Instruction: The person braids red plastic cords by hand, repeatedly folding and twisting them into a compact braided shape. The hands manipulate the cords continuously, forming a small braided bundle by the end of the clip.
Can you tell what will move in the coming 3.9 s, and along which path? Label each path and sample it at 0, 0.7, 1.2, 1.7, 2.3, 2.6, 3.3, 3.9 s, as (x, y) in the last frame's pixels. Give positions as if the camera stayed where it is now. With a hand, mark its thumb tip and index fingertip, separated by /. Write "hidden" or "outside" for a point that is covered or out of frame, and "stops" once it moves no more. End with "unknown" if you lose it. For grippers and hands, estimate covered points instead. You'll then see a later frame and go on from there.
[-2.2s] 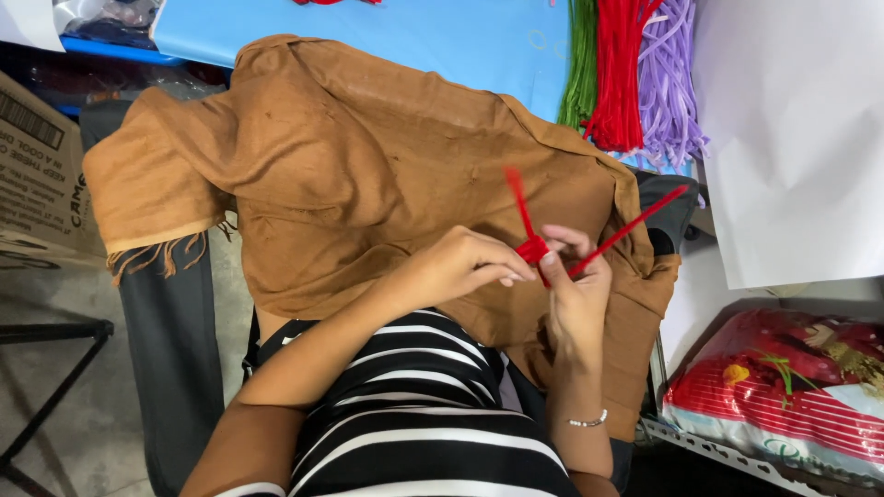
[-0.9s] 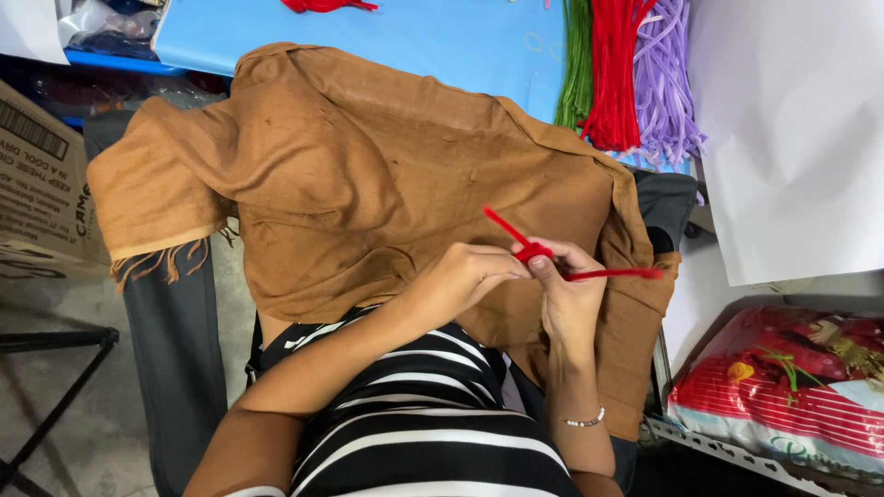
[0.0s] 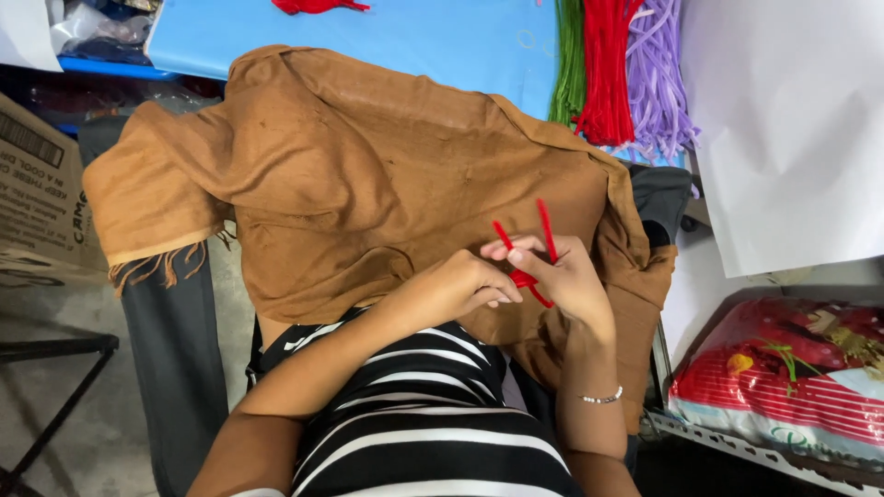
red pipe cleaner bundle: (524, 279) (520, 263) (512, 248) (530, 266) (507, 238) (510, 238) (501, 232) (492, 219)
left hand: (508, 296)/(517, 303) (509, 292)/(523, 290) (508, 281)/(521, 272) (517, 301)/(532, 295) (500, 257)/(513, 260) (495, 259)/(510, 263) (489, 253)/(502, 255) (468, 249)/(483, 249)
right hand: (505, 250)/(497, 247) (617, 175)/(582, 145) (551, 223)/(529, 233) (574, 229)/(551, 239) (525, 237)/(503, 203) (507, 233)/(490, 223) (508, 225)/(501, 231) (491, 221)/(482, 223)

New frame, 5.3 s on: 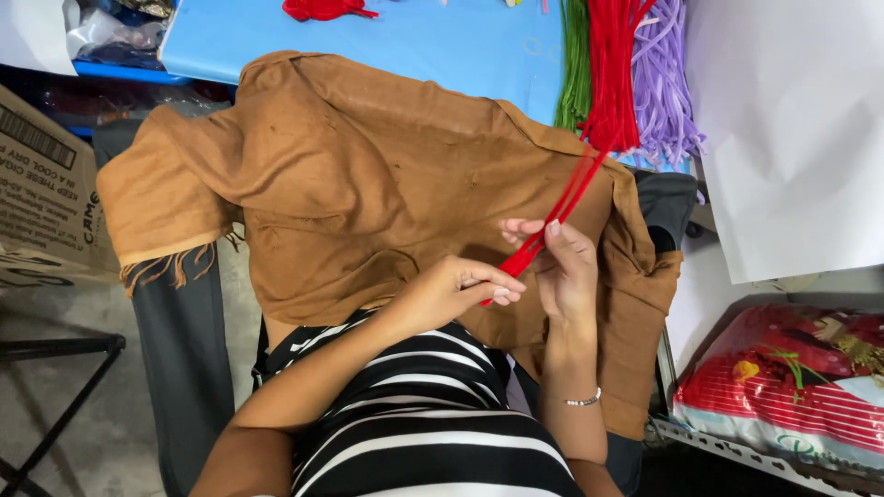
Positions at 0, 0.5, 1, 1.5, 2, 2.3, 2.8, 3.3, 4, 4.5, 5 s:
red pipe cleaner bundle: (522, 257) (538, 267) (511, 238) (515, 244) (508, 232) (512, 288) (501, 292) (511, 272) (501, 276) (505, 267) (510, 259)
left hand: (504, 292)/(522, 286) (516, 298)/(535, 296) (504, 251)/(507, 245) (486, 257)/(489, 260) (467, 225)/(474, 219) (498, 273)/(495, 273) (499, 282)/(499, 274) (502, 250)/(482, 251) (510, 267)/(519, 272) (492, 249)/(496, 252) (502, 245)/(496, 244)
right hand: (554, 223)/(525, 222) (578, 232)/(553, 246) (526, 224)/(504, 231) (600, 220)/(583, 221) (712, 235)/(688, 226) (512, 291)/(498, 285) (503, 298)/(504, 294) (495, 275)/(515, 279) (522, 268)/(522, 262) (533, 240)/(507, 259) (500, 263)/(516, 268)

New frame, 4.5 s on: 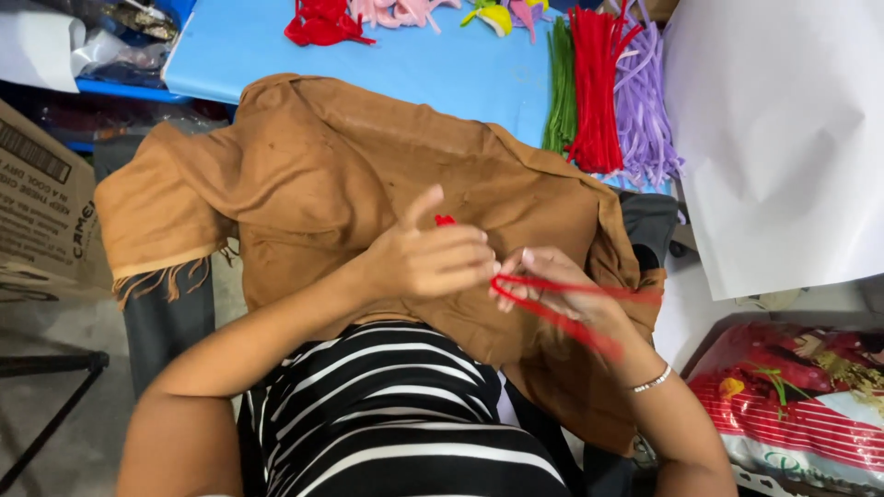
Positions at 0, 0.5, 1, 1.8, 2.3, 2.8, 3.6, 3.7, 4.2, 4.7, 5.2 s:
red pipe cleaner bundle: (497, 282) (502, 275) (485, 234) (483, 233) (528, 243) (490, 258) (469, 274) (471, 274) (488, 262) stops
left hand: (486, 265)/(489, 267) (495, 261)/(489, 260) (489, 217)/(490, 197) (484, 252)/(479, 233) (474, 268)/(491, 233) (468, 233)/(477, 228) (461, 215)/(462, 215) (463, 214)/(467, 216) (481, 247)/(481, 235) (478, 233)/(476, 217) (482, 229)/(493, 223)
right hand: (524, 256)/(499, 275) (493, 278)/(508, 283) (493, 250)/(502, 257) (491, 256)/(489, 254) (531, 235)/(523, 234) (482, 265)/(484, 260) (453, 283)/(459, 284) (459, 285)/(463, 283) (480, 263)/(480, 256) (478, 261)/(485, 244) (500, 250)/(492, 247)

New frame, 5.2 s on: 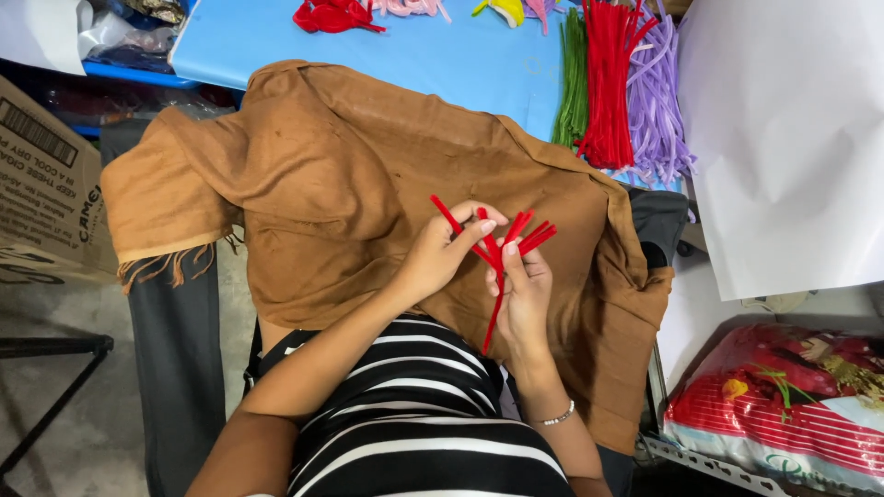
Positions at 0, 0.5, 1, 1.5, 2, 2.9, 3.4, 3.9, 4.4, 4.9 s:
red pipe cleaner bundle: (501, 254) (494, 255) (493, 252) (506, 242) (506, 235) (504, 236) (498, 239) (508, 244) (513, 256) (475, 208)
left hand: (491, 221)/(503, 215) (490, 222)/(501, 204) (506, 227)/(525, 190) (493, 235)/(516, 217) (500, 232)/(519, 234) (503, 251)/(521, 224) (508, 259)/(513, 212) (513, 261)/(524, 229) (503, 282)/(525, 265) (488, 234)/(496, 199)
right hand: (508, 244)/(500, 241) (492, 251)/(494, 243) (479, 263)/(486, 256) (491, 244)/(504, 236) (500, 242)/(505, 236) (517, 241)/(518, 238) (548, 239)/(549, 242) (538, 236)/(546, 225) (536, 244)/(540, 242) (485, 263)/(499, 242)

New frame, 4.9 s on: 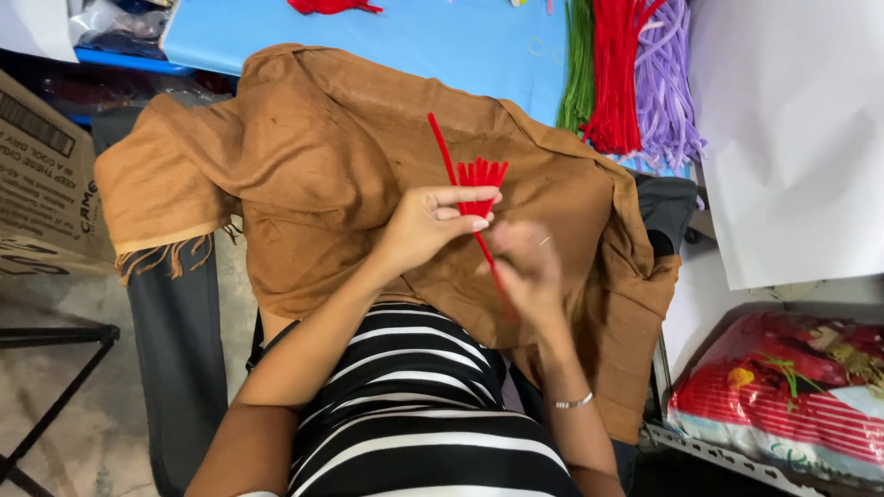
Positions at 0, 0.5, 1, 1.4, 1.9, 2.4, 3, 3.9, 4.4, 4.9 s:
red pipe cleaner bundle: (477, 196) (491, 241) (481, 218) (498, 244) (504, 261) (512, 277) (504, 279) (494, 286) (496, 315) (503, 293)
left hand: (490, 224)/(498, 186) (494, 267)/(508, 233) (494, 234)/(497, 200) (500, 271)/(511, 237) (502, 293)/(527, 269) (515, 316)/(537, 291) (500, 312)/(523, 289) (487, 325)/(517, 307) (479, 351)/(520, 340) (490, 327)/(523, 310)
right hand: (487, 253)/(501, 231) (540, 242)/(536, 226) (494, 244)/(501, 236) (519, 247)/(528, 240) (530, 249)/(539, 243) (602, 235)/(545, 236) (520, 228)/(509, 230) (511, 275)/(514, 263) (519, 322)/(486, 277) (510, 262)/(509, 253)

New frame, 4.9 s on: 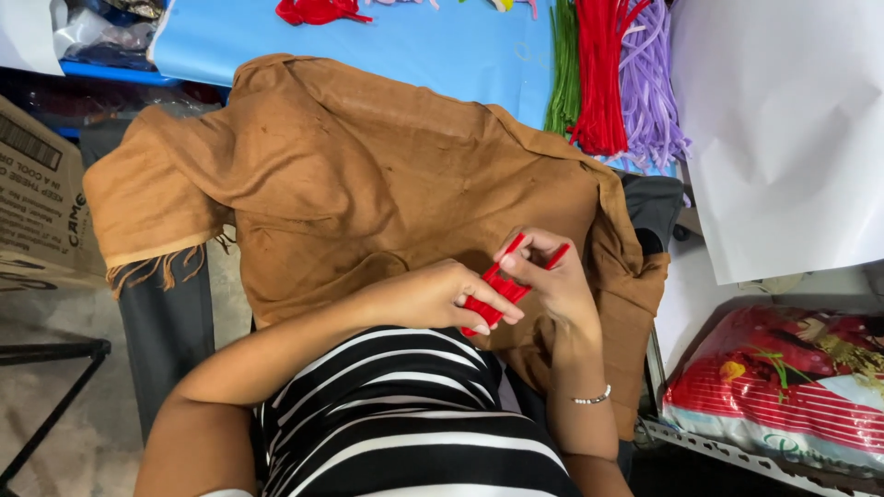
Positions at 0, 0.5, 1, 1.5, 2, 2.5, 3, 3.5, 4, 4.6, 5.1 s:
red pipe cleaner bundle: (496, 294) (482, 276) (489, 309) (490, 318) (490, 256) (493, 255) (499, 238) (496, 236) (494, 214) (492, 253) (470, 223)
left hand: (484, 329)/(516, 311) (488, 313)/(517, 287) (480, 351)/(516, 328) (477, 359)/(516, 340) (486, 260)/(492, 237) (502, 252)/(501, 240) (505, 243)/(507, 228) (494, 243)/(498, 233) (500, 213)/(508, 196) (500, 257)/(509, 247) (482, 229)/(491, 209)
right hand: (502, 263)/(501, 255) (528, 284)/(507, 243) (506, 305)/(487, 265) (510, 313)/(494, 291) (512, 250)/(512, 241) (505, 250)/(508, 242) (515, 233)/(516, 226) (507, 223)/(508, 218) (516, 216)/(517, 219) (508, 223)/(506, 229) (486, 237)/(478, 236)

